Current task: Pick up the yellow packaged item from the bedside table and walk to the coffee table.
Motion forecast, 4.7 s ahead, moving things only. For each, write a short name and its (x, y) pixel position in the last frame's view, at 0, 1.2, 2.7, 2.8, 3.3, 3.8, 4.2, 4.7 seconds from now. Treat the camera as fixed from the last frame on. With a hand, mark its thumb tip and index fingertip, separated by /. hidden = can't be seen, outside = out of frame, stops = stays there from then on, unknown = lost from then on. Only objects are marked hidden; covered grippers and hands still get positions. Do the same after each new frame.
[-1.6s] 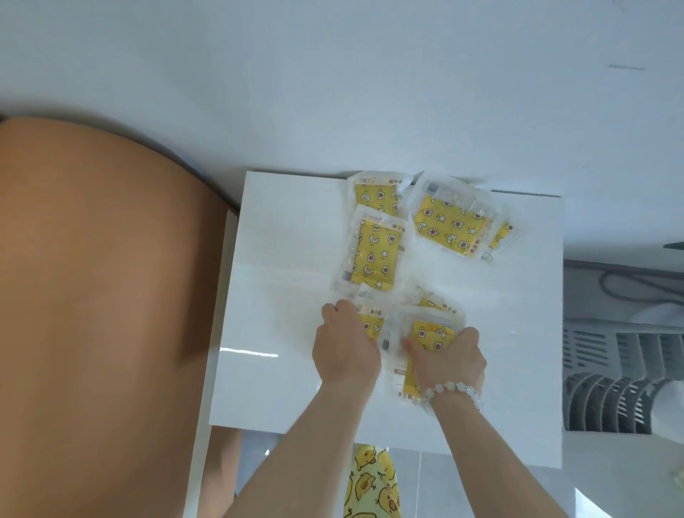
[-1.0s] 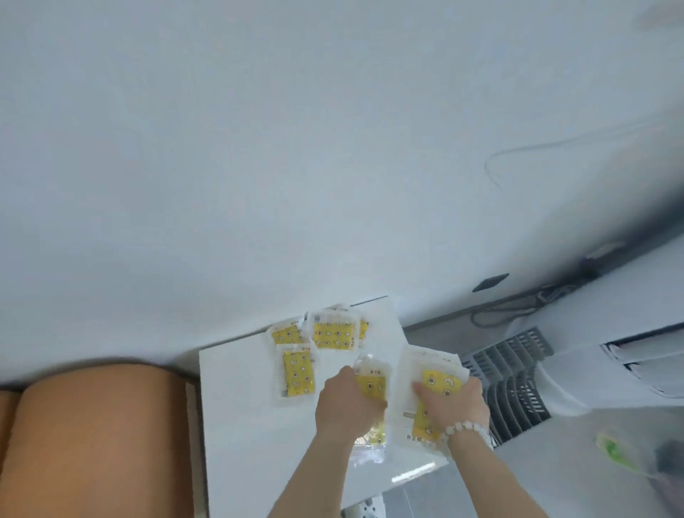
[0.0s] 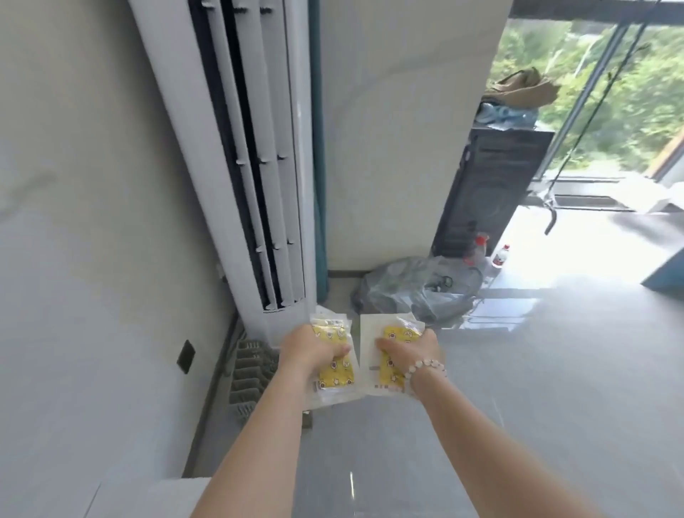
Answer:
bunch of yellow packets: (332, 361) outside hidden hidden hidden hidden outside outside
bunch of yellow packets: (390, 354) outside hidden hidden hidden hidden outside hidden
left hand: (347, 344)/(336, 347) outside unknown
right hand: (381, 337)/(408, 334) outside unknown

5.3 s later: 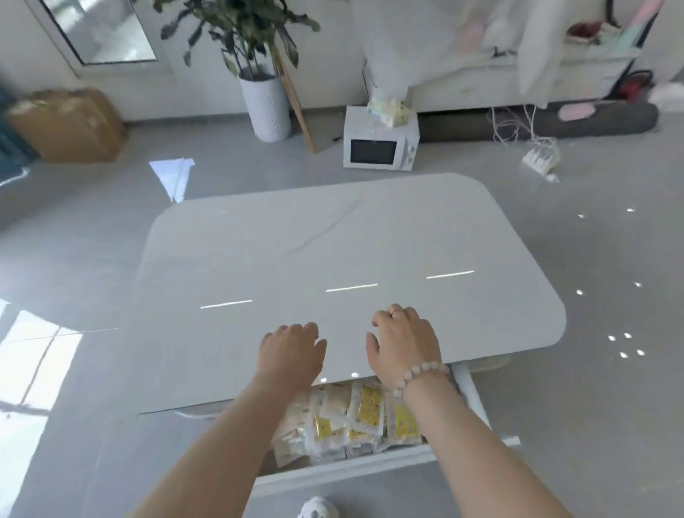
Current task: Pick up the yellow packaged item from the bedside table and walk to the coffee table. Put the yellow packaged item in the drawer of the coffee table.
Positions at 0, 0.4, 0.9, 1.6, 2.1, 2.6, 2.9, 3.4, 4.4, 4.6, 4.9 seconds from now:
left hand: (323, 330)/(316, 327) (95, 315)/(91, 323) unknown
right hand: (366, 323)/(369, 315) (175, 290)/(188, 276) outside unknown

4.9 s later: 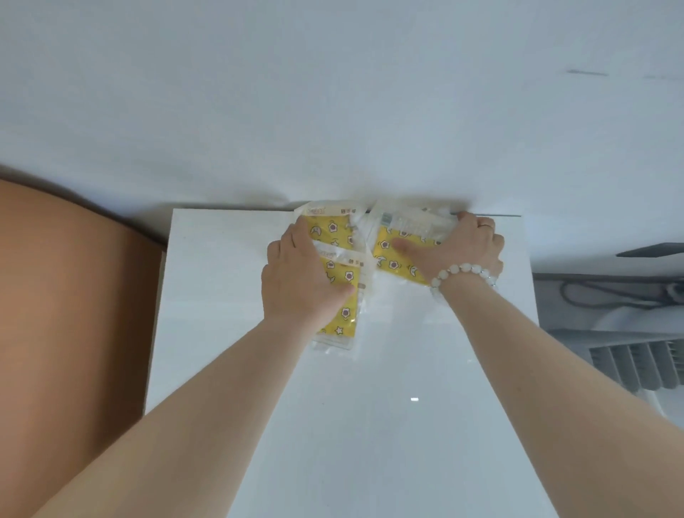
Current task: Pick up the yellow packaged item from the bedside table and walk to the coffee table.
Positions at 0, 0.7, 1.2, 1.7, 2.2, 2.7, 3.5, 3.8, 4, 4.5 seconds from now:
bunch of yellow packets: (336, 278) (344, 311) (422, 365) hidden hidden hidden hidden hidden hidden hidden
bunch of yellow packets: (411, 250) (404, 308) (514, 389) hidden hidden hidden hidden hidden hidden hidden
left hand: (351, 279)/(307, 215) (350, 300)/(321, 247) (443, 345)/(412, 237) unknown
right hand: (390, 240)/(453, 219) (385, 290)/(415, 304) (492, 340)/(531, 394) unknown

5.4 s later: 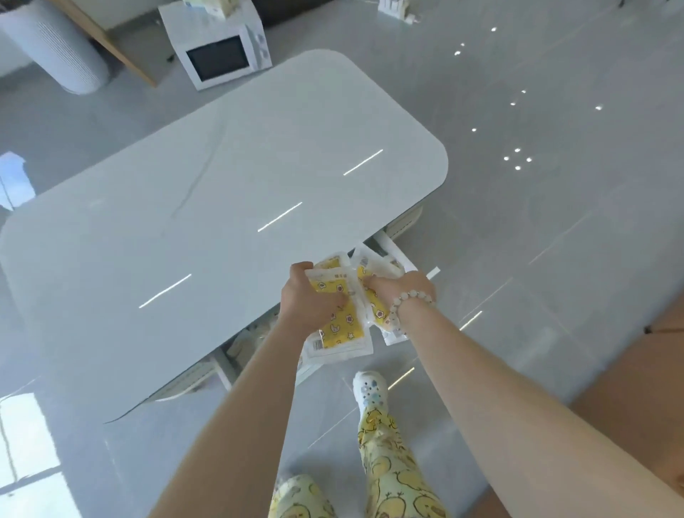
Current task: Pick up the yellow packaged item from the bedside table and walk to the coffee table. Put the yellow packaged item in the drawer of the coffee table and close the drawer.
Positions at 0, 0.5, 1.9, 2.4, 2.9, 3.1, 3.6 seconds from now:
bunch of yellow packets: (337, 309) (331, 323) (316, 295) (316, 295) hidden hidden hidden
bunch of yellow packets: (379, 294) (356, 306) (335, 282) (335, 282) hidden hidden hidden
white coffee table drawer: (324, 326) (324, 326) (324, 326) (322, 314) (309, 296) hidden hidden
left hand: (343, 292)/(313, 263) (331, 306)/(312, 298) (330, 340)/(332, 346) (317, 341)/(313, 343) (293, 321)/(293, 310) (289, 313)/(282, 302) (283, 315)/(283, 313)
right hand: (366, 272)/(386, 283) (345, 292)/(360, 293) (362, 324)/(370, 326) unknown

